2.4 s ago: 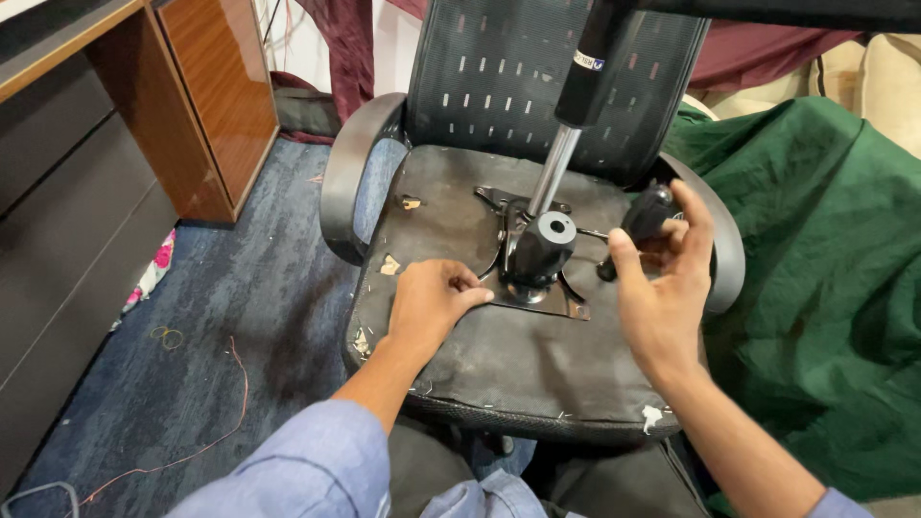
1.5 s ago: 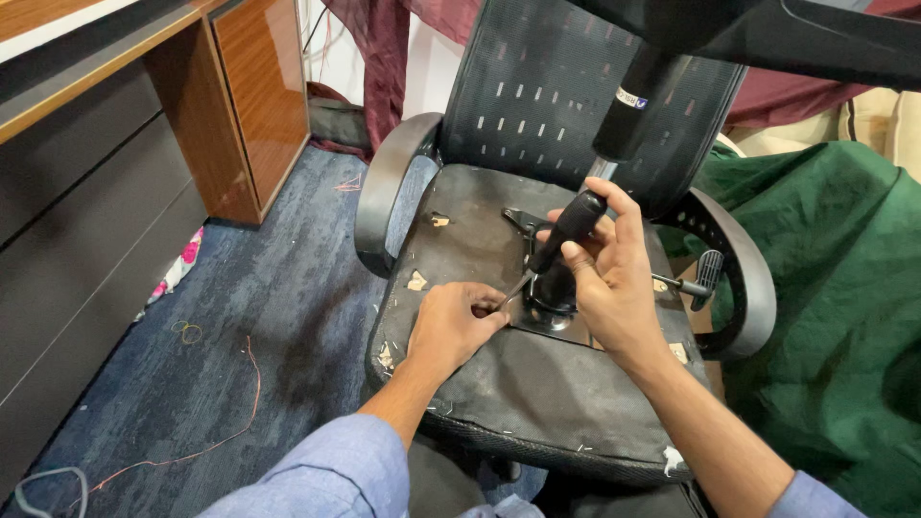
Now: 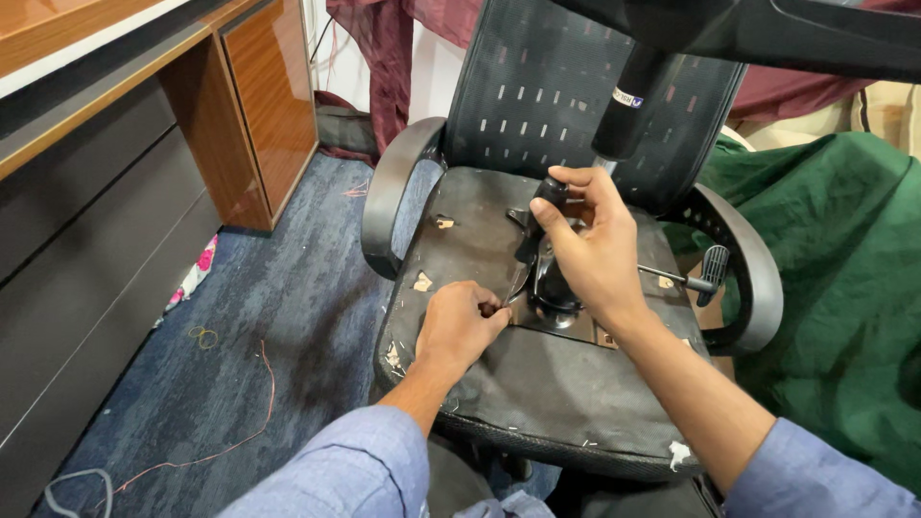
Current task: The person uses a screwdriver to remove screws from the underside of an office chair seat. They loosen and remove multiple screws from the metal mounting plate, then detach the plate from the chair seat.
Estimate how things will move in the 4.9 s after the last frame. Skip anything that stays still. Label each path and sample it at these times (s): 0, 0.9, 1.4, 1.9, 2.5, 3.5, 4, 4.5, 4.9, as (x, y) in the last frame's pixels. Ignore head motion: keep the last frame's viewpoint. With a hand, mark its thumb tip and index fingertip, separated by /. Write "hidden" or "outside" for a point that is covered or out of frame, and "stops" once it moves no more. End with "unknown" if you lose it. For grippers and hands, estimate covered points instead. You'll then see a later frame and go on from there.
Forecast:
black-handled screwdriver: (535, 230) (532, 239) (534, 247) (536, 242) (533, 248) (528, 248) (524, 243) (514, 242) (526, 239)
left hand: (505, 314)/(494, 309) (508, 316)/(502, 308) (504, 317)/(503, 303) (506, 314)/(507, 296) (502, 315)/(502, 308) (502, 312)/(502, 304) (503, 313)/(500, 304) (501, 312)/(500, 307) (502, 309)/(504, 297)
right hand: (536, 206)/(551, 178) (529, 215)/(547, 189) (535, 203)/(547, 200) (550, 195)/(545, 185) (537, 206)/(553, 207) (532, 200)/(551, 204) (540, 203)/(536, 191) (521, 223)/(527, 185) (528, 203)/(543, 188)

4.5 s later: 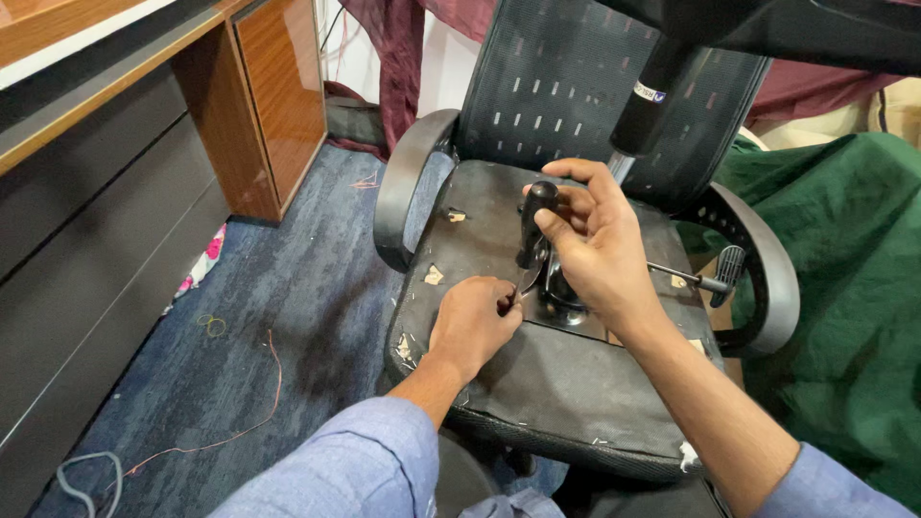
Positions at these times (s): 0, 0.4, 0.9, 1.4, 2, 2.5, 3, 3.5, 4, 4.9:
black-handled screwdriver: (532, 236) (545, 233) (546, 237) (546, 241) (551, 240) (553, 232) (553, 225) (551, 224) stops
left hand: (515, 308)/(514, 302) (516, 305)/(518, 293) (519, 304)/(520, 297) (520, 306)/(519, 299) (517, 307)/(519, 304) (518, 309)/(515, 304) (514, 304)/(514, 305) (527, 297)/(524, 286) (522, 289)/(523, 280) (519, 287)/(523, 286)
right hand: (540, 216)/(547, 177) (547, 196)/(563, 180) (560, 196)/(569, 188) (548, 204)/(562, 192) (554, 197)/(570, 185) (557, 195)/(570, 179) (568, 193)/(568, 162) (565, 195)/(564, 163) (565, 192)/(561, 157) (555, 187)/(559, 154)

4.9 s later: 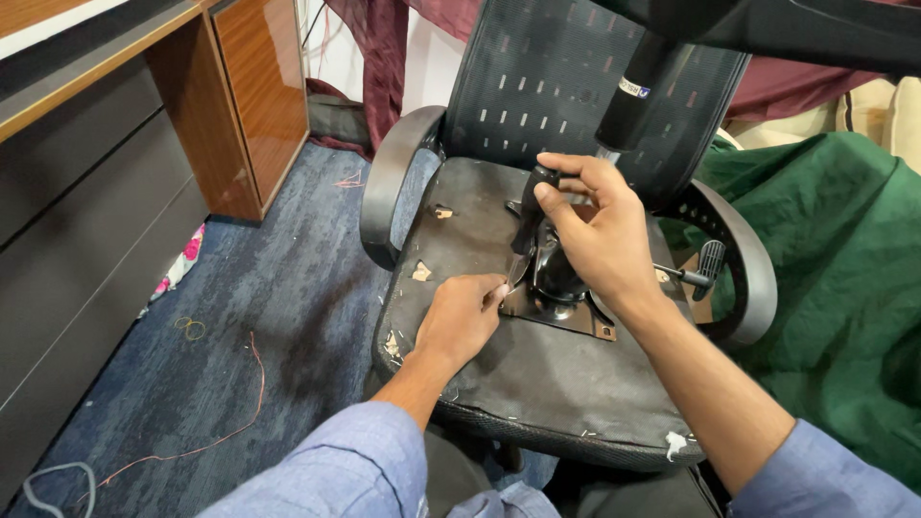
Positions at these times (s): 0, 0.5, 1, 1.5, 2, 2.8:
right hand: (537, 190)/(541, 158) (535, 188)/(546, 160) (543, 175)/(566, 172) (534, 179)/(552, 168) (526, 177)/(545, 165) (512, 190)/(527, 174)

